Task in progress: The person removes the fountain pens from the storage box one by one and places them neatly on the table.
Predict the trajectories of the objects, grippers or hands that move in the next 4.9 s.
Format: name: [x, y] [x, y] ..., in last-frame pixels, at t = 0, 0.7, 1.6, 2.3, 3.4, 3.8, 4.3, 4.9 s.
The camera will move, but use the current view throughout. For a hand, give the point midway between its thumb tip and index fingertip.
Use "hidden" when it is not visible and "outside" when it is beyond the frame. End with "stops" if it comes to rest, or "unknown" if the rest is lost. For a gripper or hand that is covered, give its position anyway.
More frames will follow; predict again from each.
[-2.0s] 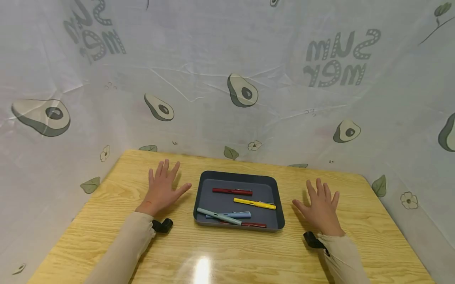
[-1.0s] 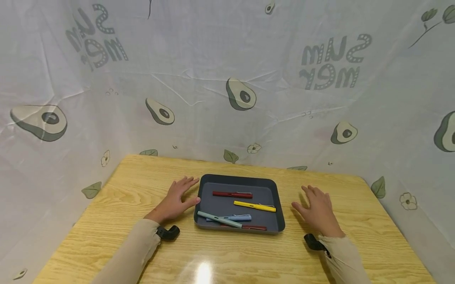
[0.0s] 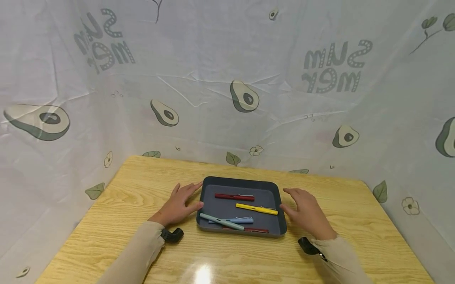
yellow fountain pen: [257, 208] [257, 208] [252, 203] [260, 197] [270, 195] [276, 194] [283, 196] [286, 198]
right hand: [285, 197] [273, 214] [268, 207] [278, 200] [290, 198] [295, 197] [303, 199] [308, 201]

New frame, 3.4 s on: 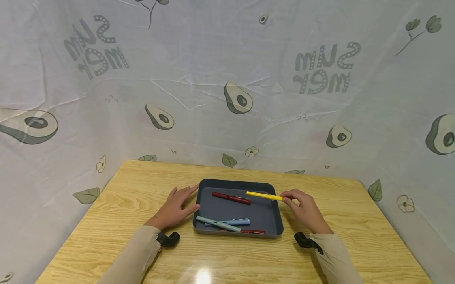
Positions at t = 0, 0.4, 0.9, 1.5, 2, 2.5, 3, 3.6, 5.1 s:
yellow fountain pen: [266, 196] [272, 195] [282, 201] [285, 204] [295, 201] [303, 205] [304, 215] [306, 222] [290, 213]
right hand: [285, 198] [290, 197] [299, 199] [303, 201] [311, 199] [317, 203] [315, 212] [314, 216] [308, 202]

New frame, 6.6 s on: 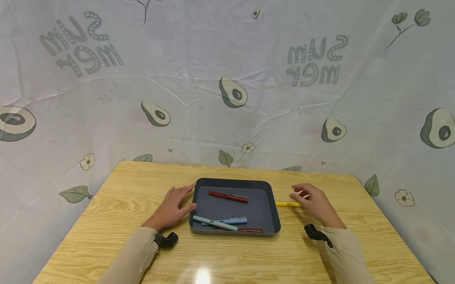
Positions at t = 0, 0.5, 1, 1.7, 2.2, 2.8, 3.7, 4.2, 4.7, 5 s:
dark red fountain pen: [228, 196] [228, 196] [228, 196] [227, 196] [226, 197] [228, 196] [231, 192] [248, 189] [259, 187] [269, 183]
right hand: [295, 190] [278, 192] [259, 194] [244, 201] [242, 203] [244, 202] [249, 194] [267, 189] [282, 187] [291, 185]

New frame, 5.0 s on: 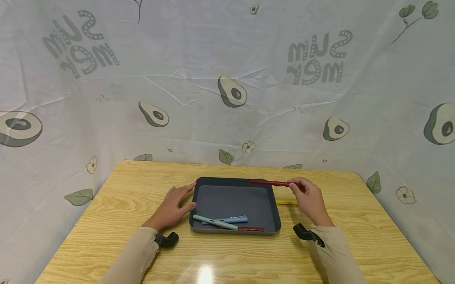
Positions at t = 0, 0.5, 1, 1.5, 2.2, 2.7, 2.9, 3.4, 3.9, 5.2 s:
dark red fountain pen: [270, 183] [280, 183] [294, 187] [291, 193] [292, 195] [289, 193] stops
pale green fountain pen: [215, 222] [215, 222] [215, 222] [215, 222] [215, 222] [215, 222] [215, 222] [215, 222] [215, 222] [229, 209]
right hand: [292, 183] [302, 182] [314, 185] [307, 193] [307, 194] [308, 184] [303, 183] [283, 188] [244, 213] [250, 207]

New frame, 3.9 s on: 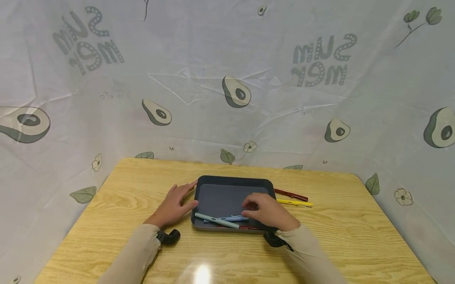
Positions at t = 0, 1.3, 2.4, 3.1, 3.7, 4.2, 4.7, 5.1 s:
pale green fountain pen: [217, 220] [231, 208] [257, 188] [274, 182] [290, 181] [293, 185] [293, 186] [296, 187]
right hand: [246, 212] [252, 206] [277, 192] [293, 187] [309, 185] [309, 190] stops

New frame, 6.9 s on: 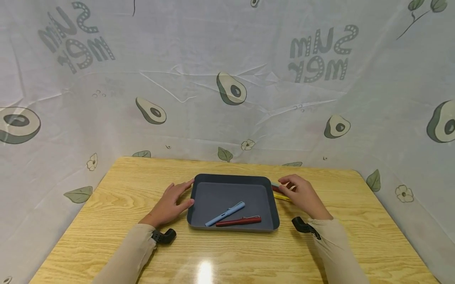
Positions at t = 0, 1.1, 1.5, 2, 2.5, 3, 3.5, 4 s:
dark red fountain pen: [239, 222] [239, 222] [239, 222] [239, 222] [238, 223] [241, 223] [237, 210] [236, 209]
right hand: [282, 185] [275, 193] [274, 193] [267, 202] [259, 217] [257, 220] [257, 211] [255, 212]

